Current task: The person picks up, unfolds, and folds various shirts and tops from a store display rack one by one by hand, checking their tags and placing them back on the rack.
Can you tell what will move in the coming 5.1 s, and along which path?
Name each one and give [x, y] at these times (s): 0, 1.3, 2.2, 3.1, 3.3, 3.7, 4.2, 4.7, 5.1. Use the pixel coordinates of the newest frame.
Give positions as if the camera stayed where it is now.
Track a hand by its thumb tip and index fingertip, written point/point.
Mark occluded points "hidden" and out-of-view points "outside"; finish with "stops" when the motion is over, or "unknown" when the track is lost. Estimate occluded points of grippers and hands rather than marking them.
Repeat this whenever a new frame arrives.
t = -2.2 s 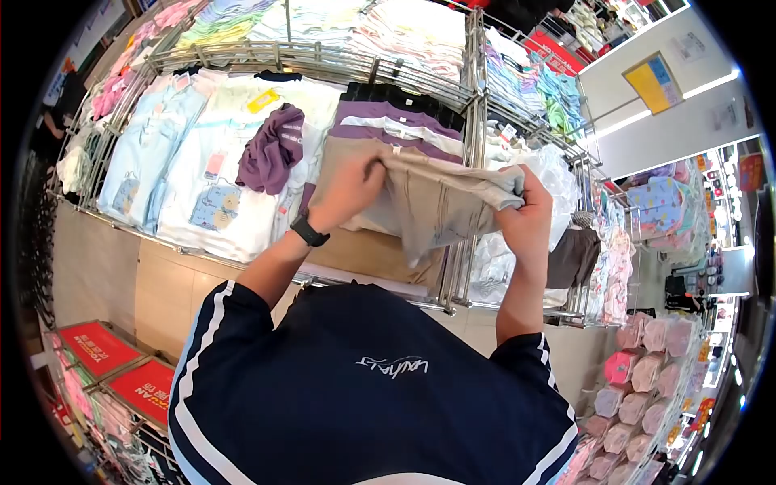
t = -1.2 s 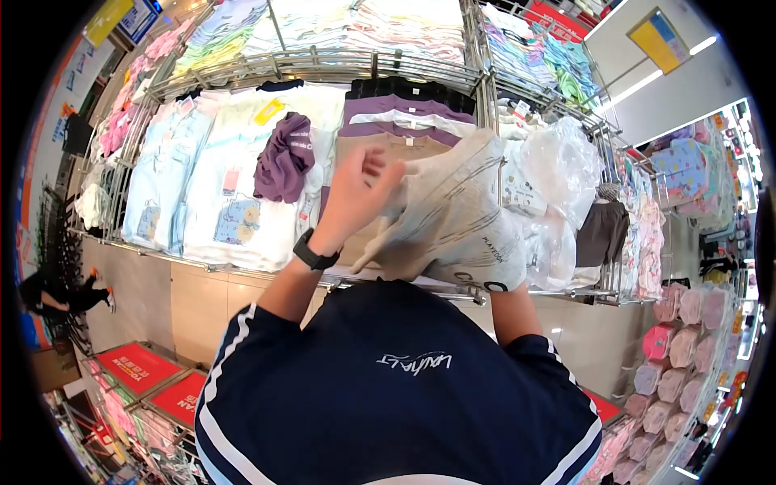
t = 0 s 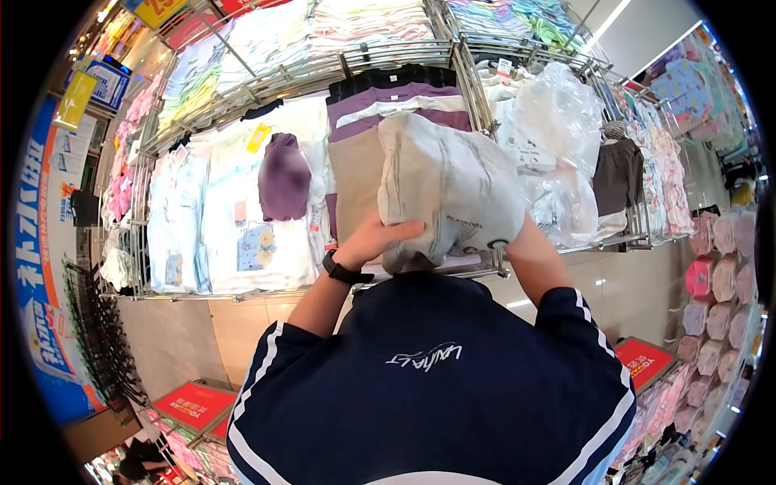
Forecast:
light gray printed shirt: [446, 188] [416, 181] [416, 189] [416, 165] [403, 149] [412, 206] [403, 186] [404, 182] [408, 218]
left hand: [418, 226]/[423, 193] [387, 183]/[396, 167] [369, 163]/[380, 163] [379, 152]/[377, 142] [369, 123]/[362, 110] [383, 247]/[385, 240] [393, 197]/[381, 169] [401, 216]/[400, 191] [395, 217]/[391, 210]
right hand: [473, 166]/[453, 148] [454, 201]/[446, 187] [459, 186]/[453, 161] [478, 137]/[476, 127] [468, 127]/[462, 114] [457, 238]/[450, 236] [425, 186]/[419, 161] [423, 198]/[416, 185] [405, 199]/[400, 188]

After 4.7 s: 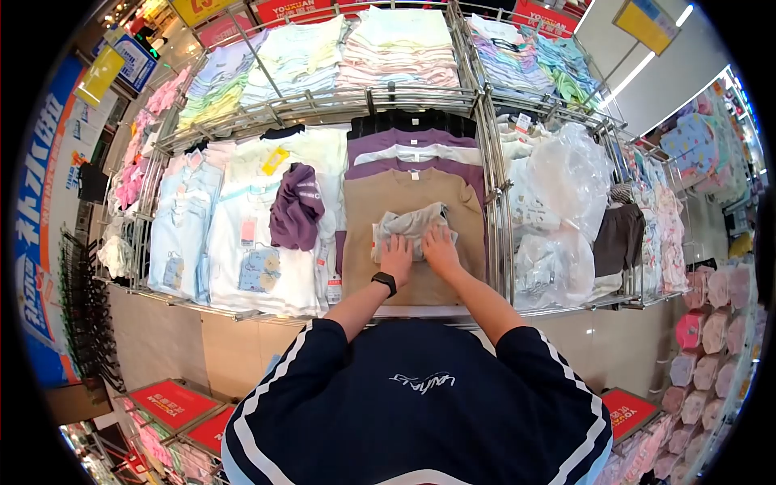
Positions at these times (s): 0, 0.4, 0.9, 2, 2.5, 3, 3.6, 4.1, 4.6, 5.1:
light gray printed shirt: [413, 230] [416, 270] [289, 269] [289, 283] stops
tan shirt with B logo: [412, 200] [412, 200] [412, 200] [418, 248] [393, 256] [384, 282] [382, 281] [386, 264] [382, 290] [386, 313]
left hand: [406, 263]/[409, 240] [402, 267]/[400, 259] [278, 283]/[282, 282] [355, 287]/[350, 281] [347, 257]/[356, 253] [388, 262]/[396, 260] [393, 263]/[401, 253] [304, 226]/[319, 223] [387, 246]/[409, 244] [459, 354]/[457, 335]
right hand: [430, 249]/[425, 235] [414, 253]/[411, 242] [454, 283]/[456, 273] [473, 266]/[472, 272] [472, 254]/[460, 253] [459, 251]/[445, 242] [485, 228]/[464, 224] [522, 223]/[500, 213] [465, 269]/[450, 244] [451, 237]/[423, 244]

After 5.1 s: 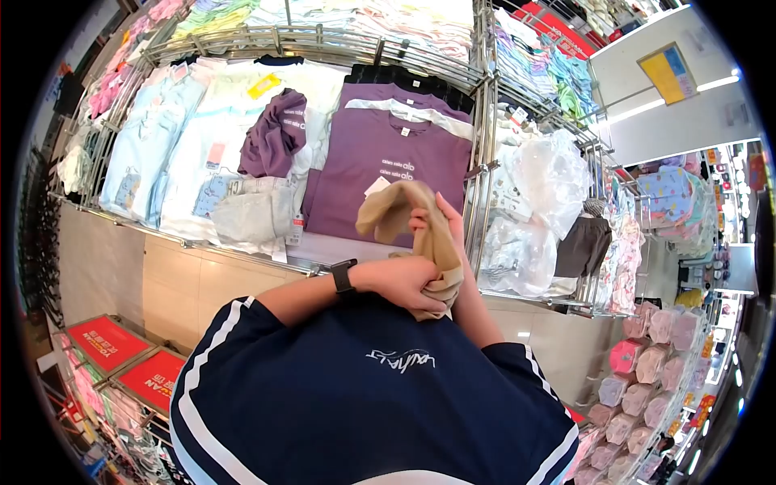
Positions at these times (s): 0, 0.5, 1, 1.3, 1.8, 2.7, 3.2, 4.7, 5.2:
tan shirt with B logo: [418, 227] [417, 226] [429, 215] [431, 220] [413, 193] [435, 200] [409, 200] [404, 237] [413, 235]
left hand: [439, 311]/[436, 292] [378, 180]/[393, 188] [406, 205]/[413, 194] [422, 234]/[424, 217] [405, 202]/[410, 196] [404, 210]/[410, 201] [384, 193]/[389, 184] [404, 222]/[413, 189] [388, 222]/[408, 204]
right hand: [443, 192]/[414, 192] [412, 237]/[407, 220] [457, 222]/[442, 203] [474, 194]/[446, 186] [414, 240]/[404, 238] [507, 201]/[471, 180] [500, 199]/[489, 189] [433, 238]/[432, 226] [447, 228]/[439, 198]

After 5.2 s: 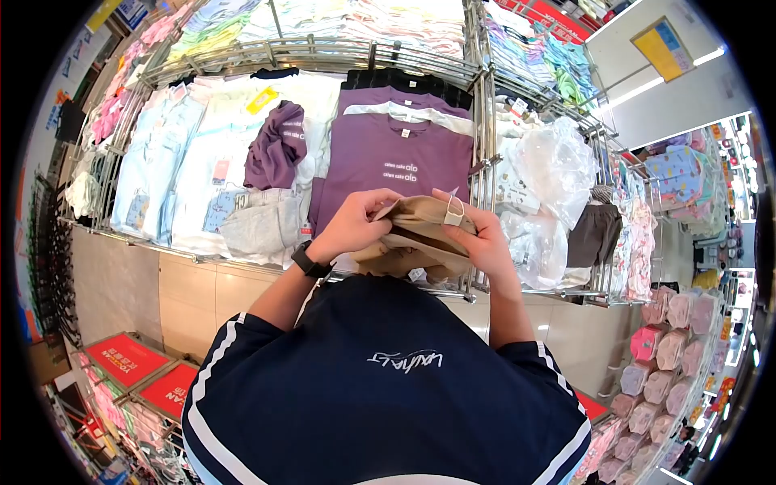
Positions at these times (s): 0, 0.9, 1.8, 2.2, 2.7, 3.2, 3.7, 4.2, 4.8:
tan shirt with B logo: [412, 236] [424, 228] [407, 248] [398, 237] [396, 252] [397, 244] [404, 229] [401, 249] [398, 224]
left hand: [388, 225]/[407, 206] [371, 226]/[362, 218] [411, 239]/[420, 230] [405, 221]/[410, 207] [404, 223]/[416, 207] [395, 223]/[411, 208] [412, 242]/[427, 238] [419, 236]/[422, 224] [370, 196]/[390, 165]
right hand: [445, 228]/[435, 198] [490, 209]/[503, 165] [492, 197]/[478, 184] [470, 194]/[460, 184] [452, 210]/[448, 206] [460, 213]/[463, 205] [468, 216]/[476, 221] [462, 206]/[462, 203] [433, 214]/[433, 217]

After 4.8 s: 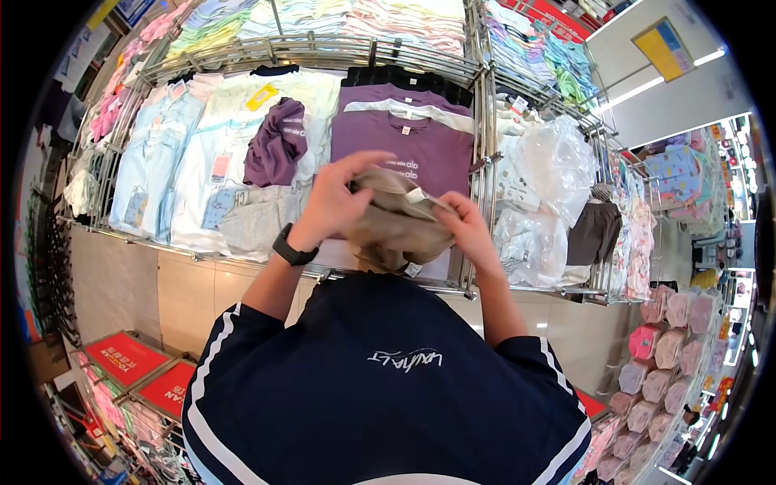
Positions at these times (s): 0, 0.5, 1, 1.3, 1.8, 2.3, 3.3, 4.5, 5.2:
tan shirt with B logo: [400, 221] [414, 215] [432, 218] [407, 203] [391, 233] [275, 122] [266, 124] stops
purple shirt with white lettering: [403, 152] [403, 152] [403, 152] [403, 152] [403, 152] [403, 152] [435, 175] [535, 185] [618, 216]
left hand: [373, 193]/[393, 161] [366, 176]/[359, 182] [421, 236]/[431, 212] [390, 207]/[402, 174] [385, 244]/[387, 227] [275, 144]/[261, 124] [336, 224]/[331, 220] [419, 239]/[421, 226] [396, 197]/[412, 200]
right hand: [435, 211]/[435, 214] [489, 187]/[481, 189] [474, 191]/[465, 172] [396, 243]/[400, 209] [396, 237]/[392, 212] [422, 237]/[426, 226] [443, 242]/[445, 244] [445, 204]/[436, 202] [429, 207]/[419, 201]

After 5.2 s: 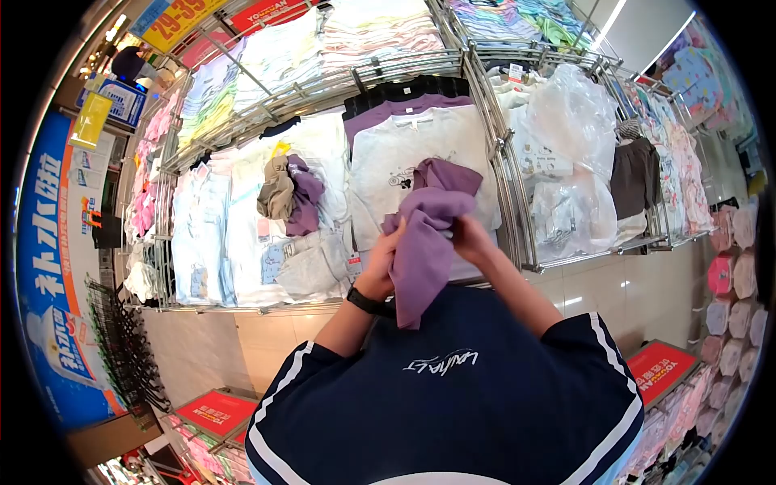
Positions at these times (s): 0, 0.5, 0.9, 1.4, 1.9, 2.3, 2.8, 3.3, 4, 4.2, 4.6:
purple shirt with white lettering: [430, 228] [445, 227] [433, 220] [430, 221] [435, 235] [438, 224] [431, 230] [415, 223] [447, 215] [440, 228] [407, 211]
left hand: [400, 218]/[418, 214] [427, 223]/[439, 215] [380, 206]/[393, 193] [410, 213]/[409, 200] [400, 227]/[421, 224] [439, 247]/[425, 251] [395, 243]/[420, 232] [445, 254]/[443, 244] [437, 240]/[430, 216] [427, 237]/[424, 219] [378, 241]/[369, 211]
right hand: [451, 210]/[441, 207] [467, 194]/[452, 196] [491, 189]/[474, 185] [463, 211]/[440, 211] [448, 225]/[438, 217] [469, 203]/[437, 209] [442, 250]/[428, 228] [437, 230]/[425, 219] [438, 230]/[431, 229] [459, 204]/[447, 204] [493, 191]/[473, 190]

